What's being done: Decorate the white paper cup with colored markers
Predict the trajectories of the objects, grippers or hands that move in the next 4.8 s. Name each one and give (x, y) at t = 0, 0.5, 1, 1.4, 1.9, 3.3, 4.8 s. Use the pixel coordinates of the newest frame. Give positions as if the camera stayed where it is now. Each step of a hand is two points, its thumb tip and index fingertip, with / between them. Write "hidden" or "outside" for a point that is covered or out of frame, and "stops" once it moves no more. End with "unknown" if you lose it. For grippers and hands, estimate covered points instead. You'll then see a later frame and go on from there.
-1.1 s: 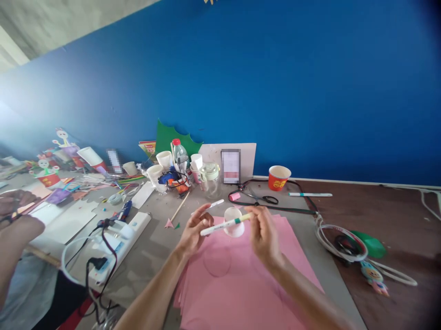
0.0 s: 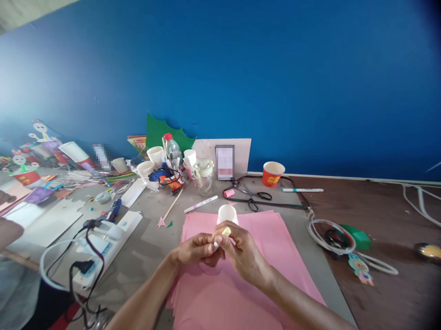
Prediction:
white paper cup: (227, 215) (227, 215) (227, 215) (227, 215) (227, 215) (226, 225) (205, 209)
yellow marker with white barrel and teal band: (218, 240) (215, 258) (206, 228) (207, 230) (202, 226) (244, 208) (241, 235)
yellow marker cap: (226, 232) (284, 195) (259, 206) (256, 208) stops
left hand: (214, 248)/(219, 262) (213, 253)/(221, 275) (206, 226)/(214, 223) (207, 224)/(211, 222) (202, 226)/(202, 227) (207, 224)/(225, 215) (201, 211)/(206, 210)
right hand: (217, 235)/(219, 250) (274, 196)/(253, 197) (259, 205)/(253, 202) (257, 207)/(255, 199) (222, 251)/(203, 244) (234, 219)/(237, 207) (231, 230)/(226, 228)

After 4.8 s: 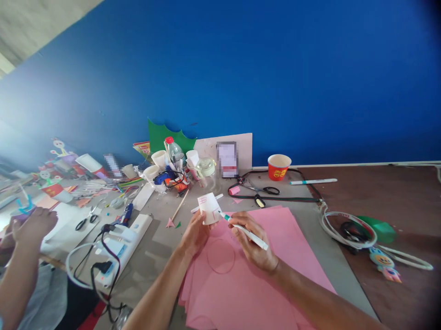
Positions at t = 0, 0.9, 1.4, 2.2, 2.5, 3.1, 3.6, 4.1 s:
yellow marker with white barrel and teal band: (246, 233) (243, 235) (242, 235) (246, 233) (243, 235) (247, 231) (249, 232) (251, 223)
right hand: (235, 228)/(230, 226) (234, 232)/(227, 223) (234, 233)/(228, 225) (237, 229)/(231, 223) (235, 232)/(228, 227) (238, 227)/(232, 224) (240, 227)/(233, 224) (242, 220)/(236, 206)

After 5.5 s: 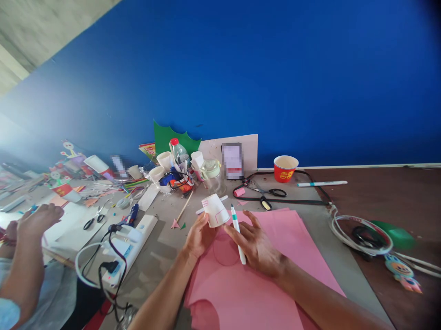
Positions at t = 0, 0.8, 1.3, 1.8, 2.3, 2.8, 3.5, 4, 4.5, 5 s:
white paper cup: (216, 210) (219, 213) (213, 210) (230, 221) stops
yellow marker with white barrel and teal band: (238, 235) (251, 216) (270, 207) (280, 204) (270, 203) (268, 203) (248, 240) (240, 264) (229, 269) (230, 262)
yellow marker cap: (266, 204) (266, 204) (266, 204) (266, 204) (266, 204) (261, 205) (228, 241) (202, 221) (206, 225) (210, 226)
left hand: (209, 212)/(216, 210) (214, 217)/(220, 210) (214, 215)/(210, 206) (228, 232)/(222, 210) (220, 226)/(219, 210) (219, 220)/(216, 209) (221, 247)/(229, 237) (206, 222)/(209, 210) (207, 220)/(212, 215) (211, 222)/(215, 217)
right hand: (239, 239)/(221, 224) (249, 223)/(241, 201) (257, 210)/(261, 193) (267, 203)/(271, 191) (269, 210)/(260, 197) (268, 209)/(257, 199) (237, 242)/(232, 237) (245, 277)/(228, 244) (232, 262)/(219, 254) (231, 256)/(217, 248)

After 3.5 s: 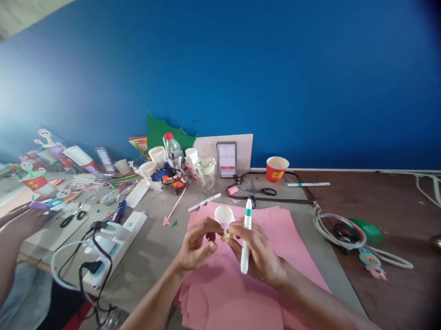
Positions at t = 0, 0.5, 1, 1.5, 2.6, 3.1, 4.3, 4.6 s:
yellow marker with white barrel and teal band: (247, 236) hidden (222, 270) (223, 261) (245, 227) (246, 197) stops
yellow marker cap: (227, 237) (200, 217) (203, 221) (207, 222) (238, 193) (255, 186) (252, 183) (252, 183)
white marker with turquoise band: (309, 184) (309, 184) (309, 184) (309, 184) (309, 184) (309, 184) (319, 189) (283, 201)
white marker cap: (292, 184) (292, 184) (292, 184) (292, 184) (292, 184) (292, 184) (295, 173) (296, 169)
left hand: (216, 244)/(224, 234) (200, 219)/(204, 207) (202, 217)/(206, 213) (206, 219)/(209, 214) (196, 208)/(193, 202) (198, 208)/(198, 206) (203, 212)/(207, 214) (200, 212)/(205, 215)
right hand: (231, 239)/(227, 234) (241, 272)/(225, 240) (226, 258)/(213, 251) (225, 253)/(212, 244) (240, 221)/(232, 205) (246, 209)/(251, 193) (294, 188)/(287, 188) (286, 170)/(283, 176)

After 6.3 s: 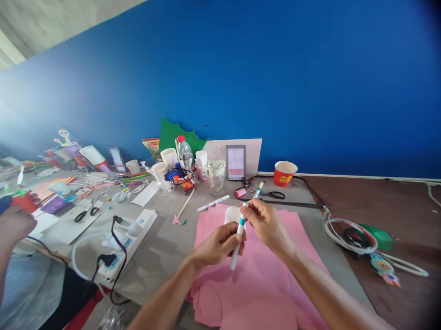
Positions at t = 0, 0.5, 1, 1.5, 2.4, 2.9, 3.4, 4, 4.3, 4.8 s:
white marker with turquoise band: (238, 239) (252, 282) (237, 257) (244, 262) (238, 255) (234, 238) (269, 228) (266, 217) (285, 214) (273, 216)
white marker cap: (245, 209) (320, 178) (256, 202) (253, 220) (256, 233) (250, 239) hidden hidden hidden hidden
left hand: (246, 238)/(242, 244) (255, 272)/(256, 304) (234, 244)/(241, 262) (233, 240)/(244, 253) (228, 234)/(238, 243) (219, 225)/(228, 233) (222, 229)/(231, 243) (240, 235)/(231, 210) (227, 222)/(227, 212) (229, 222)/(231, 213)
right hand: (239, 207)/(247, 219) (312, 170)/(307, 182) (259, 191)/(257, 199) (246, 223)/(234, 216) (245, 222)/(237, 221) (242, 244)/(235, 240) (251, 236)/(241, 220) (250, 225)/(244, 220) (264, 214)/(254, 209) (263, 210)/(256, 214)

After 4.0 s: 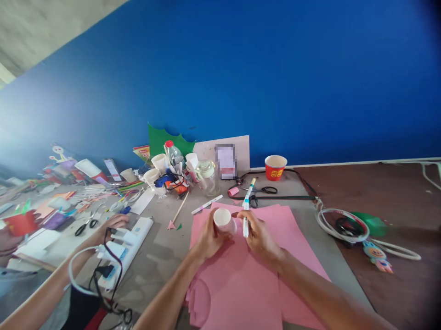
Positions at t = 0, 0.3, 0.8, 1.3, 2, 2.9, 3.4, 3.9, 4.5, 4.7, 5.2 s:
white marker with turquoise band: (246, 217) (259, 215) (256, 218) (257, 220) (256, 226) (256, 229) (258, 224) stops
left hand: (233, 235)/(223, 211) (216, 224)/(219, 213) (219, 223)/(222, 213) stops
right hand: (242, 224)/(235, 220) (251, 212)/(243, 208) (251, 208)/(245, 213) (244, 216)/(246, 223) (243, 221)/(242, 226) (241, 223)/(241, 229) (245, 218)/(245, 225) stops

